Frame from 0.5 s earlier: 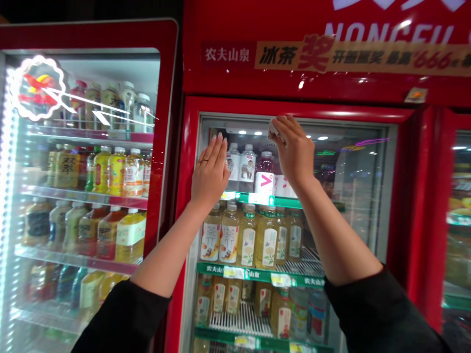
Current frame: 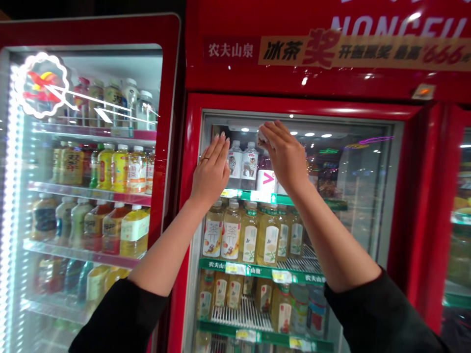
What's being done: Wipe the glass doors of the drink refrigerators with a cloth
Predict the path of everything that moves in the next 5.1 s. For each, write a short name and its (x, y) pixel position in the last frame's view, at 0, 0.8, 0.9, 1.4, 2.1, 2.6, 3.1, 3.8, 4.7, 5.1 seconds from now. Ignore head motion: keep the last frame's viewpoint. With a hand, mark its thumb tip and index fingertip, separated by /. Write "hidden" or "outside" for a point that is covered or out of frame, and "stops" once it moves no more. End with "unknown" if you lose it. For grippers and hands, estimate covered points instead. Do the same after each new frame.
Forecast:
small white cloth: (263, 135) (278, 126) (279, 133) (282, 134) (302, 141) (317, 133) (343, 125) (357, 134) (387, 128) (381, 144)
left hand: (223, 162)/(232, 137) (251, 164)/(264, 135) (253, 165)/(265, 137) (254, 167)/(265, 138) (274, 167)/(281, 135) (296, 170)/(309, 139) (301, 169)/(306, 137) (333, 171)/(345, 142) (333, 172)/(351, 140) (334, 173)/(347, 142)
right hand: (264, 144)/(252, 124) (280, 132)/(268, 117) (281, 141)/(269, 126) (283, 142)/(272, 126) (304, 150)/(292, 135) (320, 142)/(307, 127) (344, 134)/(334, 117) (362, 143)/(349, 127) (390, 127)/(370, 122) (378, 153)/(367, 141)

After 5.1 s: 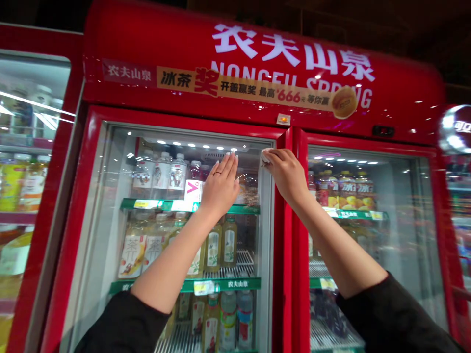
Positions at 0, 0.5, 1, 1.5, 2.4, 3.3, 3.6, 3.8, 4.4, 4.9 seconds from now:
small white cloth: (266, 157) (259, 163) (239, 164) (222, 161) (260, 160) (226, 166) (214, 151) (206, 159) (186, 161) (165, 148)
left hand: (235, 180)/(240, 155) (211, 196)/(215, 168) (206, 192)/(207, 163) (205, 192)/(209, 165) (211, 197)/(209, 170) (181, 188)/(185, 160) (167, 187)/(167, 158) (168, 188)/(166, 159) (151, 190)/(153, 161) (132, 191)/(121, 165)
right hand: (266, 164)/(257, 154) (262, 172)/(251, 159) (246, 174)/(232, 160) (229, 171)/(213, 158) (265, 166)/(253, 151) (233, 176)/(216, 163) (219, 158)/(203, 144) (214, 167)/(197, 156) (195, 169)/(176, 158) (173, 157)/(152, 143)

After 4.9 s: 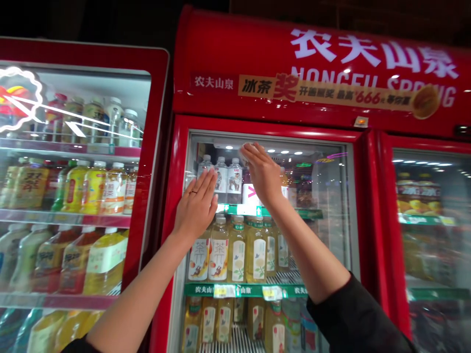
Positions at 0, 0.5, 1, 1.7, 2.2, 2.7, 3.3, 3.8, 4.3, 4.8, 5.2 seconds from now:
small white cloth: (244, 153) (235, 150) (217, 148) (191, 135) (189, 149) (189, 158) (193, 166) (192, 160) (212, 154) (223, 157) (227, 168)
left hand: (213, 195)/(216, 171) (210, 195)/(216, 170) (189, 196)/(187, 172) (181, 194)/(178, 168) (182, 199)/(179, 172) (182, 200)/(177, 175) (183, 200)/(179, 176) (181, 200)/(178, 175) (183, 199)/(179, 175) (183, 201)/(181, 177) (207, 202)/(204, 180)
right hand: (252, 161)/(233, 148) (243, 157)/(224, 145) (227, 158)/(210, 147) (200, 144)/(183, 131) (196, 159)/(178, 147) (197, 168)/(177, 153) (201, 176)/(181, 162) (199, 170)/(181, 157) (219, 163)/(203, 150) (229, 166)/(214, 153) (234, 178)/(217, 167)

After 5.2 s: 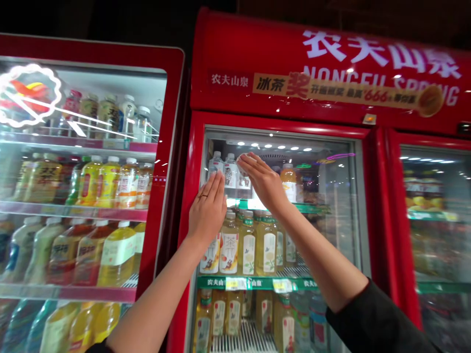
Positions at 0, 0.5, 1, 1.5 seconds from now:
small white cloth: (241, 162) (245, 166) (246, 163) (253, 159)
right hand: (248, 172)/(232, 160) (254, 177)/(237, 166) (253, 173)/(235, 161) (259, 167)/(243, 156)

